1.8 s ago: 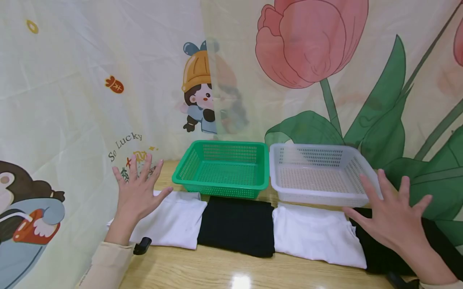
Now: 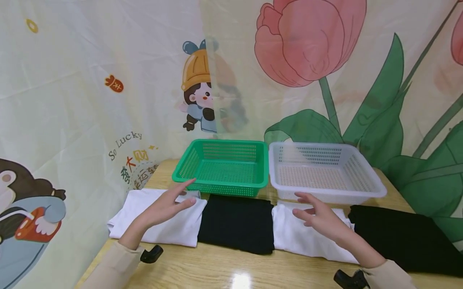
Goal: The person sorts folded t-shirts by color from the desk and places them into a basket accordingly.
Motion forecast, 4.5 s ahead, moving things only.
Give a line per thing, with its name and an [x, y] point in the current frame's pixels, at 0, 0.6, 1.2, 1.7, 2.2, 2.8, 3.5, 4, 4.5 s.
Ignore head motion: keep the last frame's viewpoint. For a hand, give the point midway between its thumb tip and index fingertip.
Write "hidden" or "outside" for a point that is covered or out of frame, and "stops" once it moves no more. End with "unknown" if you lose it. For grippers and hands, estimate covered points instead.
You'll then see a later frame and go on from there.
left hand: [193, 190] [201, 196] [204, 198] [208, 197] [212, 199] [214, 198] [217, 207] [221, 210] [210, 204]
right hand: [292, 203] [275, 210] [269, 211] [268, 210] [267, 208] [265, 209] [259, 212] [256, 213] [254, 209]

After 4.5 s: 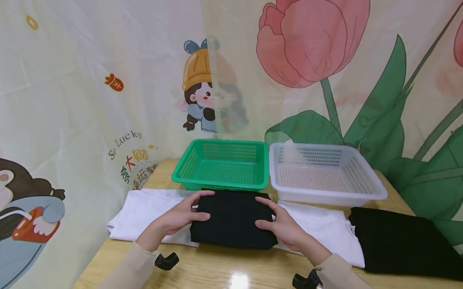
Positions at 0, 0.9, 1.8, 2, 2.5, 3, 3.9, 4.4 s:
folded black t-shirt: [233, 219] [222, 178] [224, 160] [223, 161] [223, 164] [223, 166] stops
left hand: [210, 205] [198, 165] [205, 151] [205, 152] [205, 156] [206, 158] [204, 153] [220, 157]
right hand: [254, 210] [242, 171] [239, 156] [239, 157] [238, 160] [238, 163] [245, 157] [289, 161]

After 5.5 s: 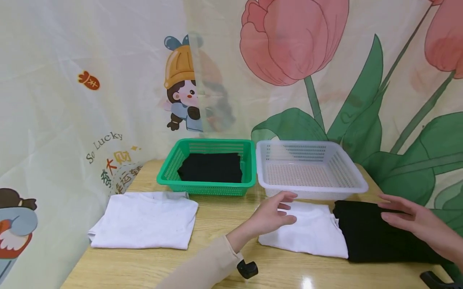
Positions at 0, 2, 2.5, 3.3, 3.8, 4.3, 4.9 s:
folded black t-shirt: [383, 233] [384, 233] [384, 235] [381, 237] [364, 229] [325, 227] [279, 220]
left hand: [297, 208] [350, 223] [352, 226] [353, 226] [334, 218] [296, 215] [252, 210]

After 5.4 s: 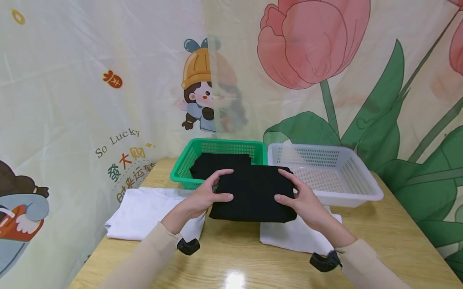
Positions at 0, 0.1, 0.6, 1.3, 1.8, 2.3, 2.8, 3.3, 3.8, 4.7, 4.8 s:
folded black t-shirt: [253, 193] [247, 187] [227, 160] [219, 162] [221, 160] [221, 163] stops
left hand: [231, 184] [226, 178] [207, 151] [201, 153] [203, 150] [204, 156] [203, 156] [202, 151] [214, 159] [244, 199] [246, 202]
right hand: [276, 184] [269, 177] [246, 156] [233, 159] [235, 155] [237, 161] [236, 160] [237, 151] [261, 155] [322, 197] [327, 203]

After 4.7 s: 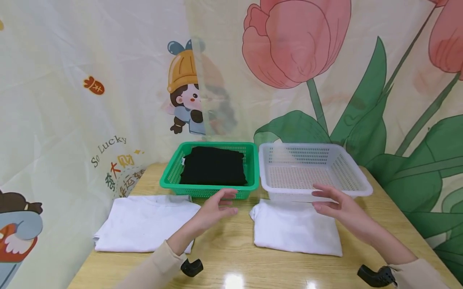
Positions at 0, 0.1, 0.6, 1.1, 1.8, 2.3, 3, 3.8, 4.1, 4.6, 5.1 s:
folded white t-shirt: [296, 227] [296, 227] [296, 227] [296, 227] [296, 230] [296, 231] [298, 232] [299, 231] [304, 230] [321, 221] [324, 176]
left hand: [235, 201] [238, 205] [249, 210] [255, 212] [265, 218] [267, 221] [271, 221] [276, 224] [279, 223] [291, 212] [298, 171]
right hand: [313, 195] [319, 201] [332, 215] [334, 219] [324, 223] [319, 223] [319, 223] [317, 224] [325, 223] [346, 214] [347, 168]

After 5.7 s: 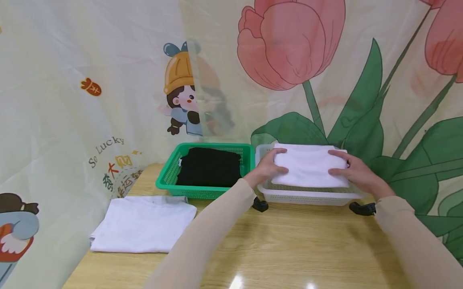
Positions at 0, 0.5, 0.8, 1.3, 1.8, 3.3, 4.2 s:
folded white t-shirt: [310, 166] [305, 169] [303, 169] [302, 170] [302, 172] [294, 180] [294, 180]
left hand: [286, 160] [285, 164] [284, 164] [282, 164] [281, 166] [198, 178] [118, 207]
right hand: [328, 160] [321, 165] [319, 165] [317, 165] [317, 168] [289, 187] [230, 224]

